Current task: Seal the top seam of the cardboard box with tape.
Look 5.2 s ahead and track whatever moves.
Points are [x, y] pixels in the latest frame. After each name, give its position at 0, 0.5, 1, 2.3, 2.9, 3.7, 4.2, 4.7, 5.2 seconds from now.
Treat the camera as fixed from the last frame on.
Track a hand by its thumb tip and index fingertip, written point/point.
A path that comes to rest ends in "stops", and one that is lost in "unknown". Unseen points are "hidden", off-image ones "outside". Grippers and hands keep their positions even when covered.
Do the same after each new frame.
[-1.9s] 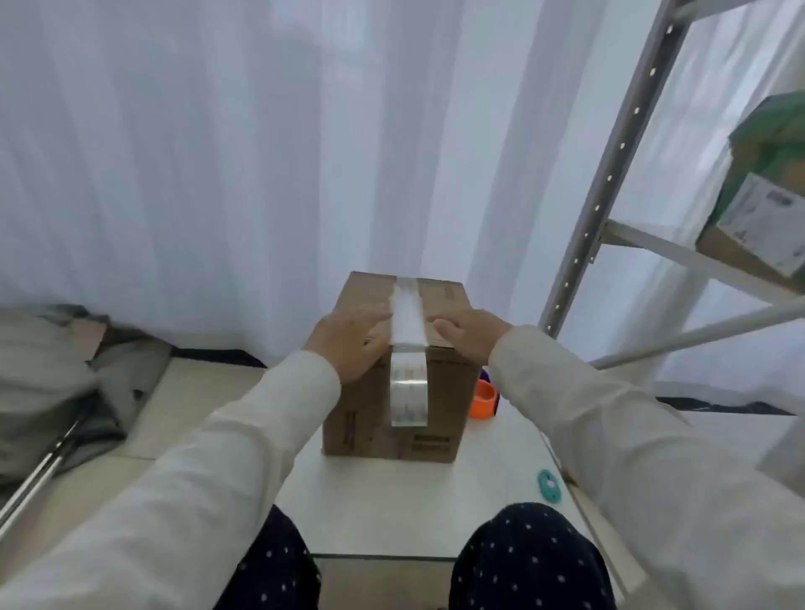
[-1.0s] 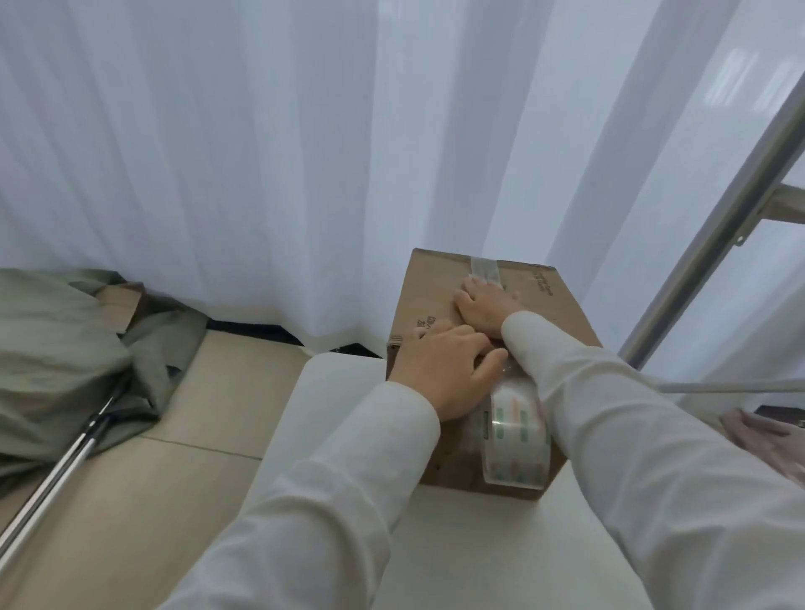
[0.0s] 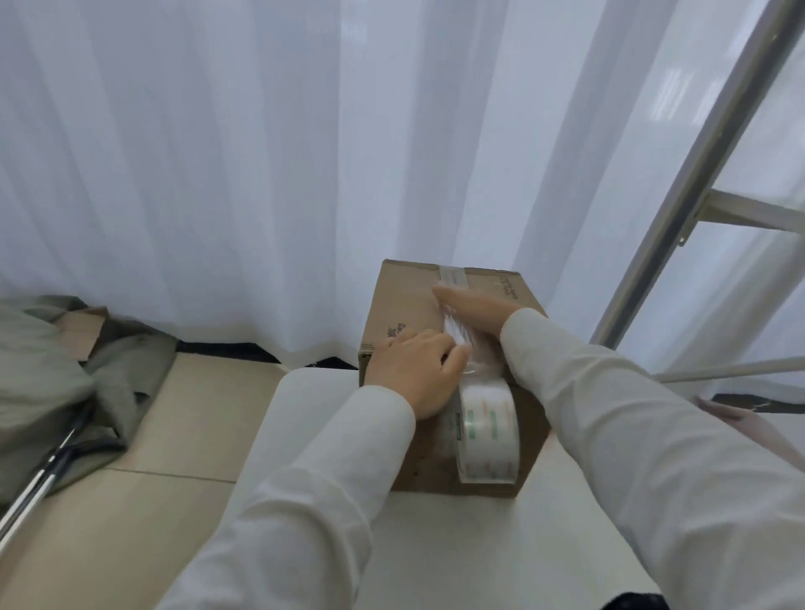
roll of clear packing tape: [488, 434] [488, 434] [479, 436] [486, 475] [475, 484] [470, 482] [476, 502] [466, 490] [464, 494]
left hand: [465, 339]/[459, 361] [481, 350]/[461, 345] [484, 353]/[464, 337] [497, 381]/[466, 321] [497, 384]/[468, 322] [498, 396]/[469, 319] [498, 396]/[468, 315] [491, 399]/[468, 316] [504, 407]/[466, 318]
right hand: [430, 294]/[431, 302] [494, 350]/[505, 400] [459, 379]/[451, 412] [457, 412]/[447, 464] [456, 418]/[447, 454] [437, 440]/[435, 484] [437, 450]/[442, 496] [459, 402]/[431, 482] [451, 450]/[432, 473]

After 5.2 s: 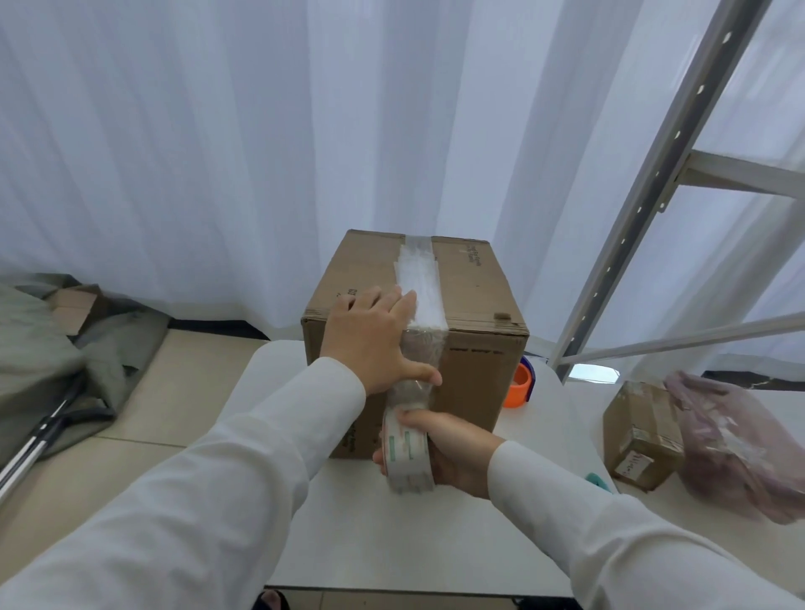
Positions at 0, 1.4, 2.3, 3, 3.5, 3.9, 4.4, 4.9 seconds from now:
roll of clear packing tape: [407, 455] [400, 458] [391, 469] [400, 461] [406, 462] [404, 481] [398, 485] [406, 468]
left hand: [447, 369]/[415, 281] [401, 406]/[411, 311] [400, 409]/[415, 309] [390, 405]/[419, 312] [387, 413]/[416, 314] [394, 410]/[419, 312] [421, 427]/[400, 442] [439, 409]/[442, 423]
right hand: [395, 412]/[378, 436] [390, 402]/[378, 421] [389, 461]/[385, 467] [400, 414]/[393, 439] [414, 414]/[418, 424] [416, 447]/[412, 448] [457, 348]/[442, 372] [420, 299]/[426, 278]

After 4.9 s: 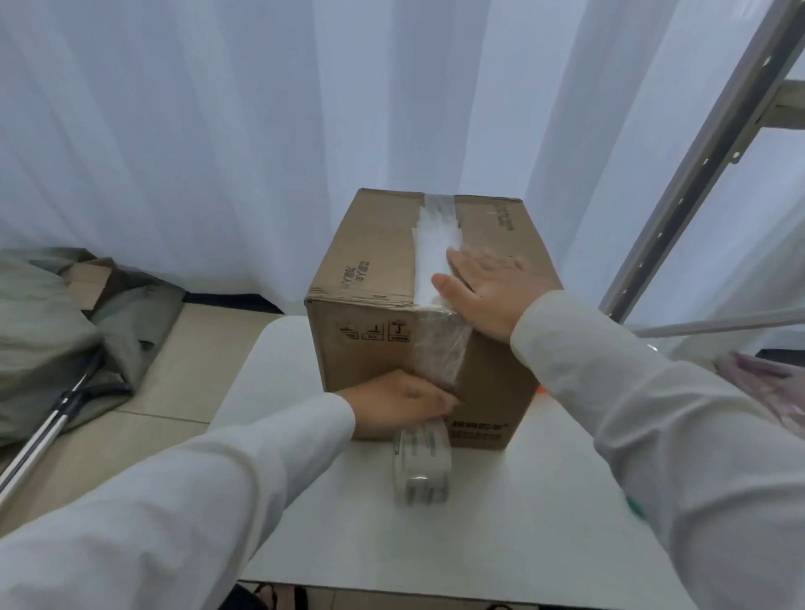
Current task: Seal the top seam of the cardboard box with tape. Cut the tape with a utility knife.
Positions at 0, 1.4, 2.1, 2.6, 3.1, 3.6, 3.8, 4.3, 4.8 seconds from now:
small teal utility knife: [635, 507] [615, 484] [457, 418] [455, 402] [435, 417] [400, 425] [402, 424] [420, 424] [448, 424]
left hand: [460, 400]/[463, 415] [416, 431]/[423, 454] [427, 444]/[419, 454] stops
right hand: [438, 273]/[446, 247] [595, 478]/[620, 456] [456, 421]/[442, 395] [449, 397]/[435, 395] [426, 411]/[439, 404] [398, 418]/[406, 408] [399, 420]/[406, 409] [416, 417]/[425, 410] [442, 425]/[447, 415]

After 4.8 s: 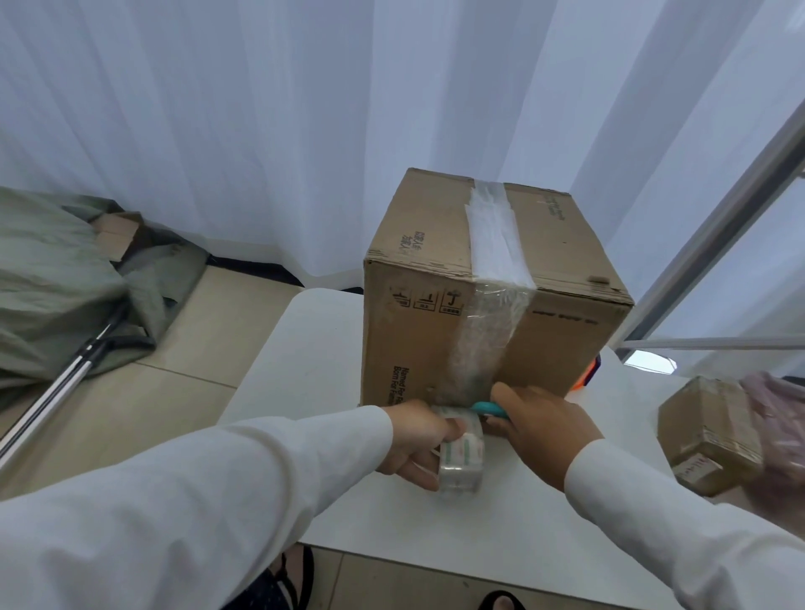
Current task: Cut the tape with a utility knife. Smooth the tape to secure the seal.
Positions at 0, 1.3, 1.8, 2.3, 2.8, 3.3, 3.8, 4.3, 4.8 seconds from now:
roll of clear packing tape: [460, 453] [461, 462] [459, 473] [449, 487] stops
small teal utility knife: [491, 409] [587, 472] stops
left hand: [463, 424]/[456, 435] [457, 396]/[467, 412] [472, 427]/[466, 430] [457, 398]/[424, 400] [476, 367]/[490, 271] [456, 368]/[488, 267] [453, 357]/[489, 267] [450, 349]/[491, 267] [441, 342]/[490, 267]
right hand: [479, 409]/[483, 400] [551, 454]/[573, 427] [460, 394]/[454, 401] [466, 383]/[453, 408] [465, 383]/[453, 405] [468, 396]/[464, 426] [464, 386]/[436, 383] [447, 390]/[421, 377] [444, 396]/[425, 382]

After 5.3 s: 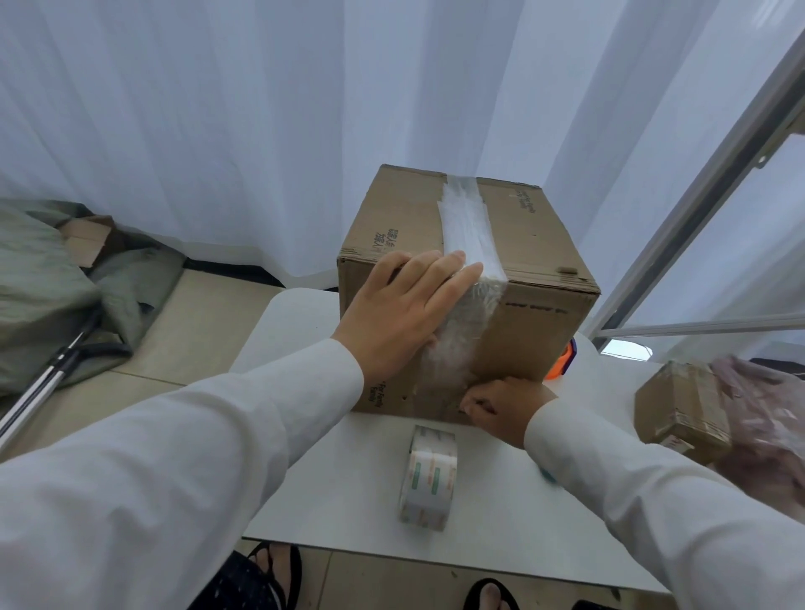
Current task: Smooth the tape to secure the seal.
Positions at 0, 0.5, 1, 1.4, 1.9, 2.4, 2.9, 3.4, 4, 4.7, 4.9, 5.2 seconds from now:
left hand: [419, 338]/[462, 259] [421, 305]/[465, 257] [439, 326]/[463, 255] [446, 303]/[463, 258] [450, 285]/[465, 258] [456, 281]/[464, 265] [444, 345]/[448, 256] [430, 350]/[440, 257] [423, 372]/[440, 252] [417, 362]/[439, 260] [421, 348]/[445, 260] [454, 334]/[444, 245]
right hand: [467, 400]/[466, 415] [485, 393]/[490, 408] [463, 348]/[490, 262] [473, 325]/[487, 262] [469, 296]/[482, 247] [455, 303]/[468, 232] [446, 322]/[462, 223] [460, 365]/[479, 261] [463, 362]/[474, 265] [454, 377]/[463, 270] [458, 361]/[473, 264] [464, 324]/[493, 225]

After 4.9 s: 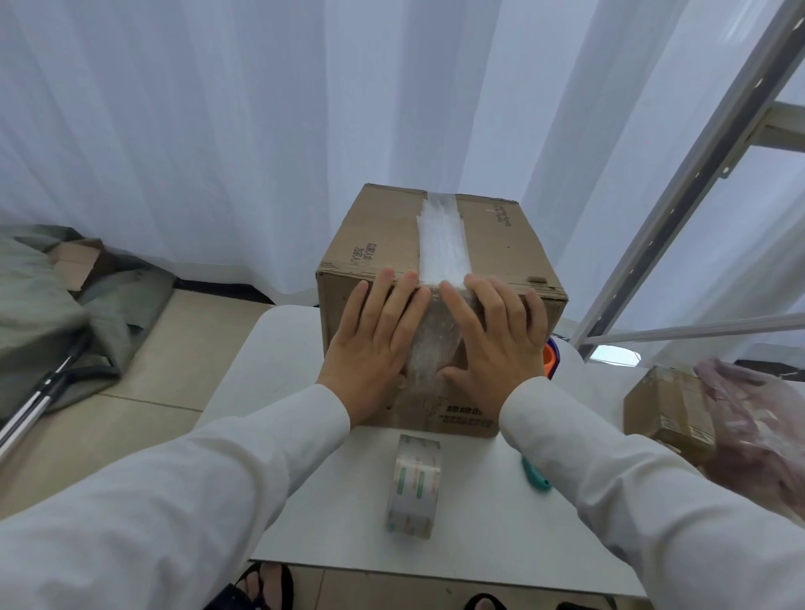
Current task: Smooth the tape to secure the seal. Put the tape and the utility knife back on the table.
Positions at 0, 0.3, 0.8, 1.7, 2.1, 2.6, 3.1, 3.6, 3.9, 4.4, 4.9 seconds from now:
roll of clear packing tape: [414, 487] [414, 487] [414, 487] [414, 487] [414, 487] [414, 487] [414, 487] [414, 487] [414, 487] [413, 492] [586, 447]
left hand: [404, 362]/[421, 276] [434, 347]/[420, 262] [433, 345]/[415, 278] [434, 345]/[423, 271] [418, 363]/[420, 264] [412, 369]/[420, 266] [403, 388]/[422, 265] [401, 363]/[416, 277] [385, 318]/[421, 269] [385, 307]/[414, 274] [412, 308]/[438, 279]
right hand: [440, 374]/[448, 280] [443, 338]/[465, 242] [405, 246]/[394, 255] [396, 204]/[404, 202] [452, 342]/[483, 267] [450, 367]/[484, 276] [453, 359]/[484, 272] [441, 369]/[466, 268] [453, 332]/[473, 249] [401, 506]/[417, 499] [570, 462]/[570, 443]

